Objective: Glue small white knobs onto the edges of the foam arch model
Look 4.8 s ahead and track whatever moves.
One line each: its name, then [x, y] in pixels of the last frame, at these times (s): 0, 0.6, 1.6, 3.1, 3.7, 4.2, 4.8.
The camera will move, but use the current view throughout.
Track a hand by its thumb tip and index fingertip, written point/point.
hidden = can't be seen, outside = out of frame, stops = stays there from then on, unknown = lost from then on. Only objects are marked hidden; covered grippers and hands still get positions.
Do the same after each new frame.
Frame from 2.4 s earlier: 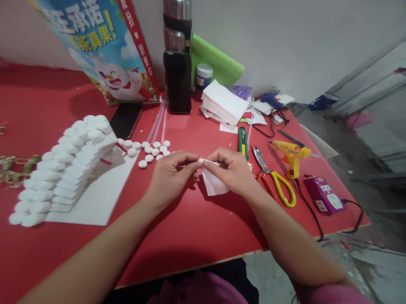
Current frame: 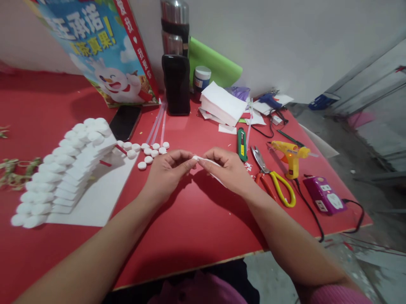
white tissue paper piece: [206, 164] [200, 162] [207, 164] [213, 180] [208, 173] [209, 168] [210, 177]
left hand: [202, 160]/[197, 161] [200, 163]/[197, 163] [197, 166]/[207, 161] [201, 163]/[198, 162] [200, 163]/[197, 162] [200, 164]/[207, 162] [202, 165]/[199, 166]
right hand: [197, 161]/[203, 166] [202, 166]/[202, 173] [202, 159]/[201, 164] [201, 157]/[196, 178] [201, 167]/[202, 176] [203, 164]/[204, 173] [200, 166]/[203, 179]

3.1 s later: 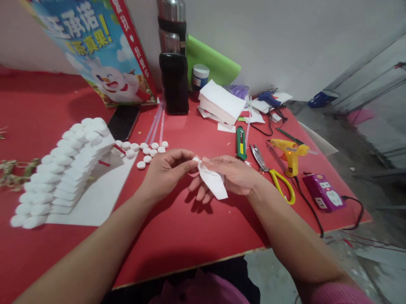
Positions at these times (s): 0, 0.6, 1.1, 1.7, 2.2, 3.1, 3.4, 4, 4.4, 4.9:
white tissue paper piece: [211, 178] [206, 172] [207, 167] [209, 176] [209, 172] [208, 171] [208, 169] [200, 160] [200, 163] [197, 170]
left hand: [199, 162]/[196, 161] [198, 162]/[196, 161] [198, 163]/[205, 161] [200, 164]/[197, 165] [198, 162]/[199, 162] [194, 159]/[196, 161] [195, 160]/[196, 161] [199, 160]/[194, 162] [199, 164]/[192, 164] [204, 176]/[201, 164]
right hand: [199, 156]/[194, 177] [199, 166]/[200, 175] [202, 163]/[202, 171] [198, 165]/[201, 178] [198, 162]/[200, 171] [200, 153]/[197, 168] [200, 156]/[198, 167] [198, 162]/[205, 172] [201, 166]/[201, 175] [203, 172]/[202, 180]

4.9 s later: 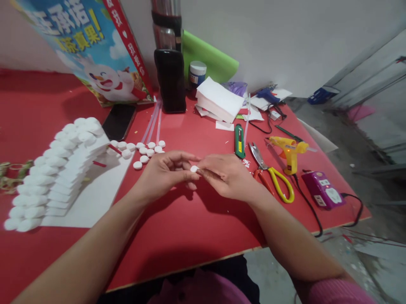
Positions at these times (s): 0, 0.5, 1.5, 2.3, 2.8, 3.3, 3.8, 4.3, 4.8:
white tissue paper piece: [195, 170] [197, 165] [203, 163] [196, 161] [195, 159] [194, 168] [195, 162] [194, 159] [196, 166]
left hand: [202, 176]/[198, 164] [203, 170]/[190, 167] [197, 161]/[196, 160] [196, 161]/[195, 163] [200, 161]/[197, 160] [204, 176]/[188, 170] [202, 165]/[200, 159] [197, 161]/[201, 158] [205, 171]/[193, 168]
right hand: [201, 172]/[199, 179] [198, 166]/[197, 171] [202, 146]/[197, 164] [196, 162]/[192, 163] [198, 162]/[203, 172] [199, 170]/[201, 179] [198, 165]/[198, 174] [198, 164]/[195, 171] [200, 167]/[197, 175]

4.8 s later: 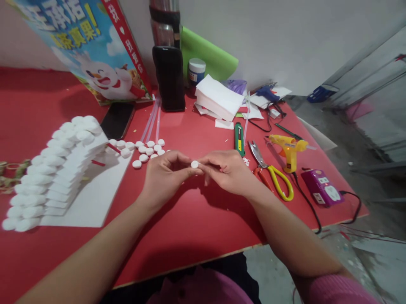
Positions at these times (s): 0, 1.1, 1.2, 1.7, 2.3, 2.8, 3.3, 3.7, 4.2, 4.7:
white tissue paper piece: [195, 165] [200, 160] [198, 158] [195, 157] [195, 157] [197, 158] [194, 156] [192, 159] [194, 157] [197, 158]
left hand: [204, 169]/[192, 167] [197, 160]/[203, 158] [197, 159]/[203, 157] [197, 159]/[203, 157] [197, 159]/[198, 156] [200, 161]/[202, 160] [200, 158]/[198, 155] [200, 163]/[192, 159] [199, 162]/[197, 155] [193, 157]/[195, 157]
right hand: [199, 166]/[196, 174] [200, 150]/[197, 161] [199, 153]/[197, 162] [197, 161]/[196, 162] [196, 160]/[200, 166] [196, 160]/[202, 165] [197, 159]/[199, 162] [197, 163]/[195, 166] [196, 161]/[195, 165] [199, 145]/[196, 159]

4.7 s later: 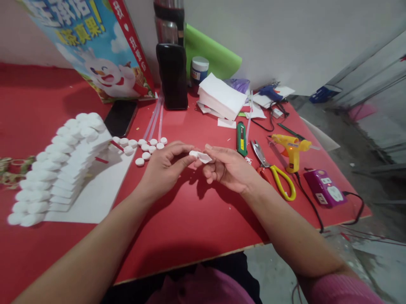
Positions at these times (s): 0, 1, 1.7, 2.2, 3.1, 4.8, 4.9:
left hand: [196, 155]/[198, 155] [201, 156]/[201, 156] [206, 162]/[196, 158] [204, 161]/[200, 158] [201, 160]/[201, 156] stops
right hand: [203, 143]/[199, 157] [196, 158]/[204, 163] [203, 162]/[202, 167] [201, 160]/[204, 167] [198, 159]/[197, 162] [281, 160]/[303, 173] unknown

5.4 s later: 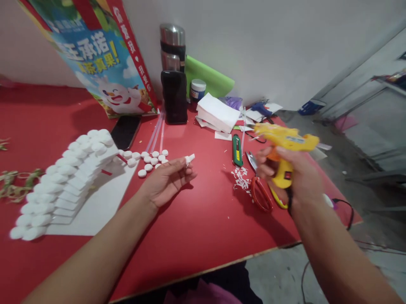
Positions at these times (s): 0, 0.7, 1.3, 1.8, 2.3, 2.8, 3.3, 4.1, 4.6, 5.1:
white tissue paper piece: [190, 159] [191, 159] [191, 160] [191, 158] [190, 158] [192, 160] [191, 159] [197, 162] [200, 166] [199, 167]
yellow hot glue gun: [285, 145] [229, 165] [227, 165] [228, 163] [230, 164] [227, 167] [227, 166] [278, 152] [285, 155] [279, 156]
left hand: [190, 160]/[188, 163] [196, 160]/[190, 159] [196, 161]/[193, 160] [195, 160]/[192, 162] [190, 160]/[189, 163] [187, 162]/[189, 163] [187, 161]/[188, 163] [197, 163]/[194, 166] [202, 167]/[199, 168] [203, 169]/[200, 168]
right hand: [272, 150]/[267, 153] [219, 175]/[224, 190] [218, 175]/[226, 191] [218, 175]/[228, 191] [219, 176]/[228, 191] [215, 178]/[224, 191] [216, 176]/[226, 192] [267, 156]/[267, 167] [275, 154]/[275, 157] unknown

